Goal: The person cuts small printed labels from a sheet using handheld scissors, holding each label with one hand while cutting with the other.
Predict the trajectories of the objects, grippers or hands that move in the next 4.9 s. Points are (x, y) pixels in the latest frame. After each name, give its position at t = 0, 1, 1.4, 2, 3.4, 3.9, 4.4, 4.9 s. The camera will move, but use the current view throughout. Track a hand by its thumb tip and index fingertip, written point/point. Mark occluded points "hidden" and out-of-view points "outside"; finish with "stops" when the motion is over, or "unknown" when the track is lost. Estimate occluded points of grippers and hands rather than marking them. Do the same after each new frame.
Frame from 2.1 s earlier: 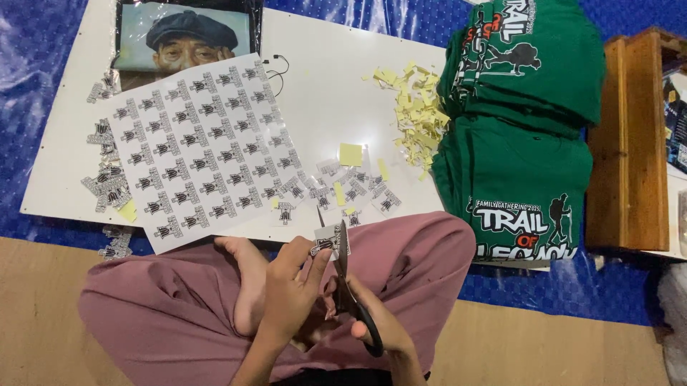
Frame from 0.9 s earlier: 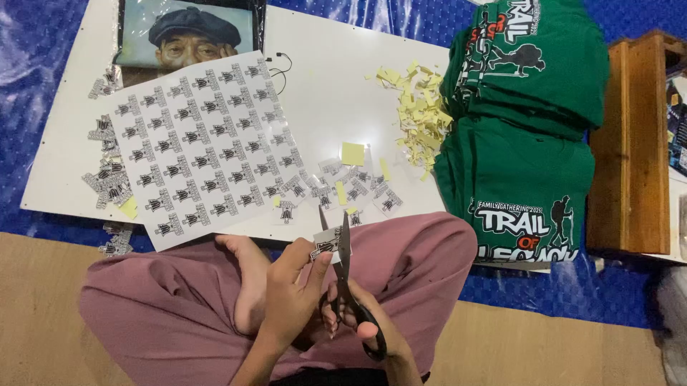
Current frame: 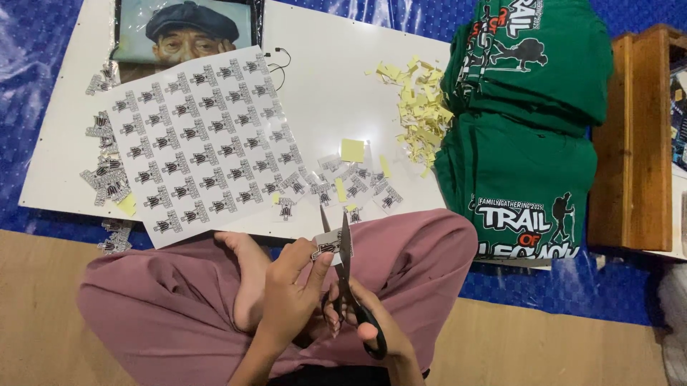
black-handled scissors: (345, 280) (345, 282) (344, 281) (344, 280) (373, 224) (375, 216) (348, 274) (350, 279)
small printed label: (328, 247) (329, 248) (329, 249) (329, 248) (294, 230) (318, 241) (319, 255) (321, 262)
left hand: (327, 255)/(314, 273) (328, 256)/(320, 271) (329, 257)/(330, 260) (329, 255)/(328, 261) (293, 230)/(301, 239) (320, 241)/(324, 249) (316, 248)/(318, 257) (321, 257)/(318, 260)
right hand: (373, 331)/(327, 298) (376, 331)/(322, 294) (374, 331)/(326, 296) (372, 330)/(331, 301) (340, 244)/(354, 231) (338, 237)/(356, 223) (364, 329)/(332, 279) (367, 338)/(329, 278)

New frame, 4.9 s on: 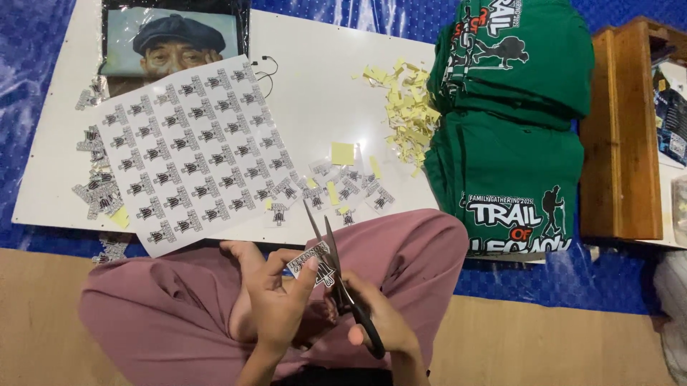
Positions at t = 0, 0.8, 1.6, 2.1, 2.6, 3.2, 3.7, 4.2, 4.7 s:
small printed label: (312, 266) (313, 274) (315, 275) (323, 276) (332, 276) (333, 276) (318, 277) stops
left hand: (313, 260)/(310, 264) (314, 266)/(312, 272) (315, 266)/(314, 273) (322, 269)/(320, 282) (326, 270)/(320, 288) (327, 271)/(325, 286) (314, 267)/(313, 282) (321, 267)/(322, 280) (320, 266)/(321, 279)

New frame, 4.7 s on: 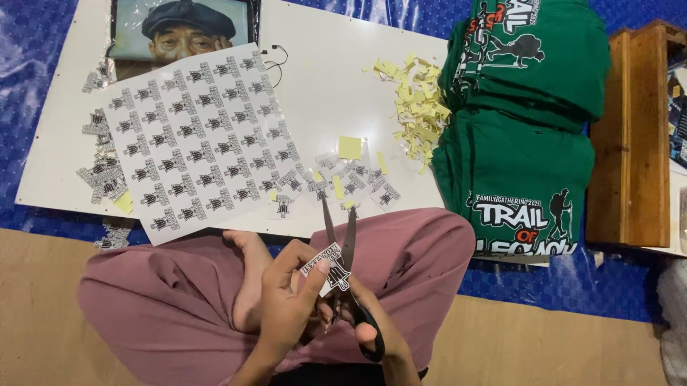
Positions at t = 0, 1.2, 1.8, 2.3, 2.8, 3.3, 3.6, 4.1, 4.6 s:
small printed label: (326, 270) (325, 271) (331, 273) (327, 270) (319, 251) (321, 249) (319, 250) (318, 251) (313, 247)
left hand: (325, 260)/(325, 272) (321, 260)/(318, 274) (328, 263)/(323, 278) (323, 259)/(321, 275) (328, 255)/(326, 261) (324, 249)/(332, 251) (324, 249)/(323, 266) (323, 250)/(325, 261) (318, 249)/(313, 262)
right hand: (372, 331)/(317, 271) (376, 333)/(314, 269) (379, 334)/(322, 276) (372, 330)/(318, 278) (358, 320)/(322, 264) (364, 317)/(322, 246) (364, 320)/(318, 256) (365, 320)/(323, 252) (363, 320)/(323, 260)

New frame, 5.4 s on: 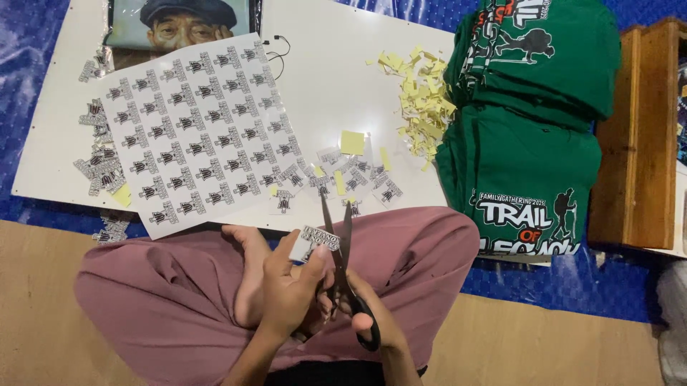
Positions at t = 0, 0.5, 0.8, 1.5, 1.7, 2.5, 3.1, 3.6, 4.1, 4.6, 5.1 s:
small printed label: (315, 243) (331, 260) (333, 262) (329, 261) (330, 261) (326, 264) (316, 257) (315, 258) (319, 261) (325, 265) (329, 265)
left hand: (322, 246)/(319, 261) (339, 257)/(338, 268) (341, 257)/(334, 276) (337, 257)/(334, 270) (338, 258)/(335, 271) (334, 258)/(330, 271) (321, 253)/(322, 268) (320, 253)/(317, 271) (325, 257)/(326, 271) (333, 260)/(329, 271) (337, 262)/(330, 276)
right hand: (368, 322)/(323, 281) (373, 323)/(320, 258) (372, 325)/(326, 255) (369, 326)/(323, 260) (370, 325)/(324, 257) (374, 327)/(322, 266) (370, 328)/(323, 292) (372, 330)/(319, 284) (374, 329)/(321, 280) (373, 329)/(319, 263) (369, 329)/(322, 259)

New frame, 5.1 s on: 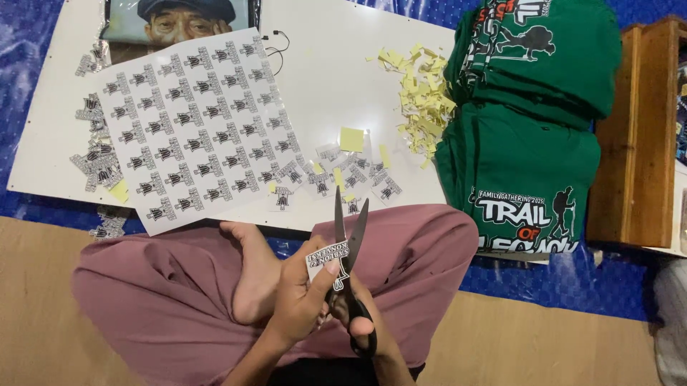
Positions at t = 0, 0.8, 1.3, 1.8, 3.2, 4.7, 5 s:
black-handled scissors: (347, 272) (346, 270) (345, 263) (336, 262) (322, 233) (325, 238) (326, 239)
small printed label: (327, 264) (333, 262) (322, 247) (308, 232) (298, 201) (301, 209) (301, 210)
left hand: (336, 261)/(329, 274) (339, 262)/(334, 275) (322, 246)/(321, 260) (303, 235)/(307, 247) (305, 204)/(309, 211) (311, 213)/(311, 209) (312, 213)/(312, 221)
right hand: (368, 328)/(321, 258) (361, 322)/(313, 272) (364, 318)/(321, 278) (353, 314)/(325, 286) (324, 271)/(307, 245) (328, 285)/(307, 239) (331, 286)/(310, 239)

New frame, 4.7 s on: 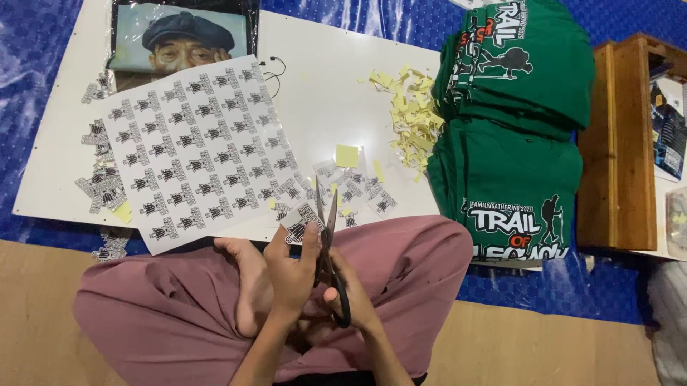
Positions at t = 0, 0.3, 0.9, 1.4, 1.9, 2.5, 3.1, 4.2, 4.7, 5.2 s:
left hand: (311, 225)/(311, 221) (313, 225)/(312, 233) (311, 225)/(309, 221) (309, 227)/(298, 249) (310, 228)/(305, 243) (309, 227)/(302, 244) (306, 226)/(296, 248) (311, 234)/(306, 241) (314, 235)/(306, 247) (314, 234)/(306, 247)
right hand: (330, 293)/(308, 250) (333, 294)/(311, 251) (342, 294)/(308, 256) (342, 296)/(307, 259) (343, 297)/(314, 274) (340, 294)/(316, 276) (332, 293)/(317, 272) (333, 309)/(310, 253) stops

